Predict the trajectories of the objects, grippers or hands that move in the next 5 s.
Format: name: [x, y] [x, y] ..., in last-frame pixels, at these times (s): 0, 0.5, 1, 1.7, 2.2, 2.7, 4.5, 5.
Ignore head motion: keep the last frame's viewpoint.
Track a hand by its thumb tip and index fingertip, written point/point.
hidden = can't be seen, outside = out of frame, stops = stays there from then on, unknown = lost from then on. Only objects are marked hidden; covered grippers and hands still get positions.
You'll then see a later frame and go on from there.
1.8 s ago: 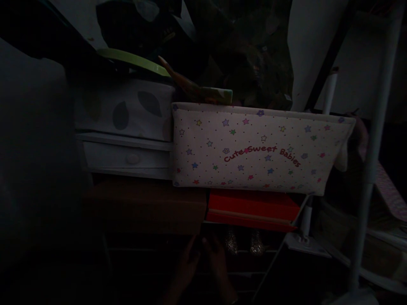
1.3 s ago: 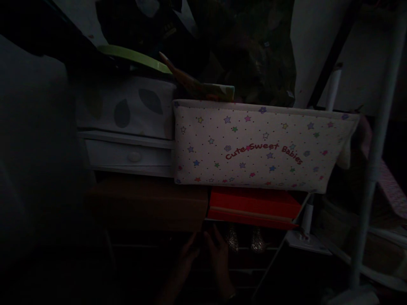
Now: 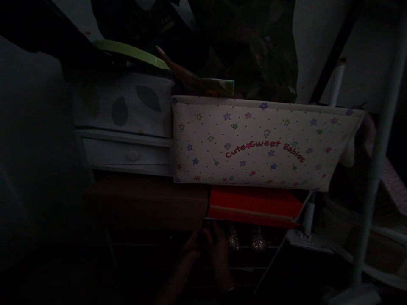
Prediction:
black shoe: hidden [156, 245] [171, 248] [186, 244] [187, 244] [188, 243] [184, 239] [184, 239]
left hand: [197, 251]/[199, 232] [159, 240]/[153, 238] [165, 244]/[163, 237] [187, 243]/[183, 229] [189, 244]/[185, 227] [191, 244]/[185, 230] [189, 235]/[188, 226] [189, 236]/[182, 227]
right hand: [207, 229]/[210, 219] [209, 232]/[220, 222] [174, 260]/[177, 233] [184, 246]/[193, 229] [186, 247]/[193, 231] [201, 241]/[201, 233] [203, 240]/[212, 220] [238, 236]/[240, 231]

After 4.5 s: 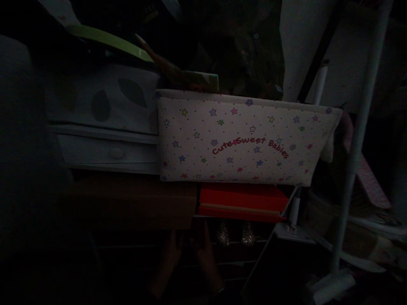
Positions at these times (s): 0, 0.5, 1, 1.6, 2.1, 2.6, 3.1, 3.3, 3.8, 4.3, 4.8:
glittery silver shoe: [223, 234] [223, 234] [223, 234] [219, 232] [215, 229] stops
glittery silver shoe: [248, 235] [248, 235] [248, 235] [248, 235] [248, 235] [248, 235] [248, 235] [248, 235] [248, 232] [244, 231] [227, 230]
left hand: [179, 234]/[179, 225] [179, 234]/[171, 226] [200, 248]/[205, 240] [208, 268]/[214, 238] [214, 258]/[213, 234] [211, 263]/[211, 237] [211, 266]/[211, 236] [209, 267]/[211, 236] [206, 259]/[209, 237] [212, 264]/[216, 244] [228, 273]/[225, 240]
right hand: [193, 238]/[203, 218] [228, 232]/[231, 227] [223, 236]/[225, 233] [221, 230]/[224, 223] [219, 231]/[226, 218] [211, 233]/[213, 221] [211, 233]/[211, 222] [214, 232]/[212, 224] [242, 235]/[253, 226] [241, 226]/[247, 220] [237, 222]/[236, 220]

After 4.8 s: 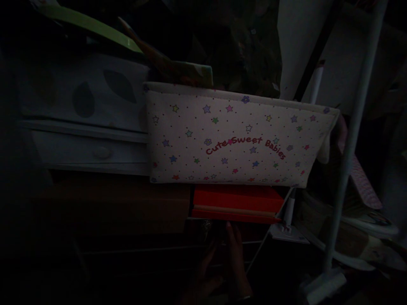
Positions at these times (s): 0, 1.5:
left hand: [222, 279]/[220, 243] [214, 276]/[211, 246]

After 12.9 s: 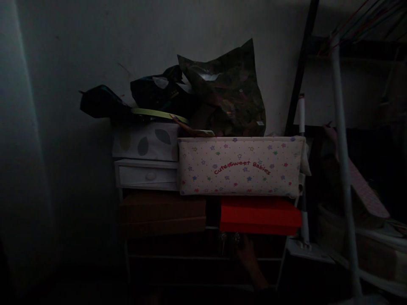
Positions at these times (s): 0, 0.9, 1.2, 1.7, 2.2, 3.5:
glittery silver shoe: [222, 243] [222, 243] [222, 243] [224, 241] [224, 242] [213, 248]
glittery silver shoe: [237, 241] [236, 236] [236, 229] stops
left hand: [178, 280]/[175, 270] [195, 246]/[187, 236] [197, 244]/[188, 232] [191, 238]/[180, 232] unknown
right hand: [236, 242]/[241, 231] [246, 248]/[238, 238] [234, 245]/[234, 227] [222, 242]/[226, 227] [220, 241]/[225, 228] [227, 253]/[214, 237]

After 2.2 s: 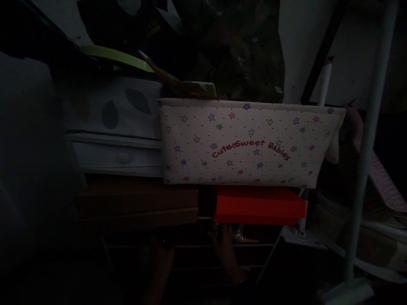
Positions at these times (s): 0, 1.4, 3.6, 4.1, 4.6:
glittery silver shoe: [217, 231] [205, 238] [221, 239] stops
glittery silver shoe: [240, 235] [240, 235] [240, 235] [240, 235] [250, 235]
right hand: [212, 231]/[219, 217] [220, 243]/[206, 226] [229, 238]/[229, 230] [222, 229]/[220, 225] [246, 238]/[247, 227]

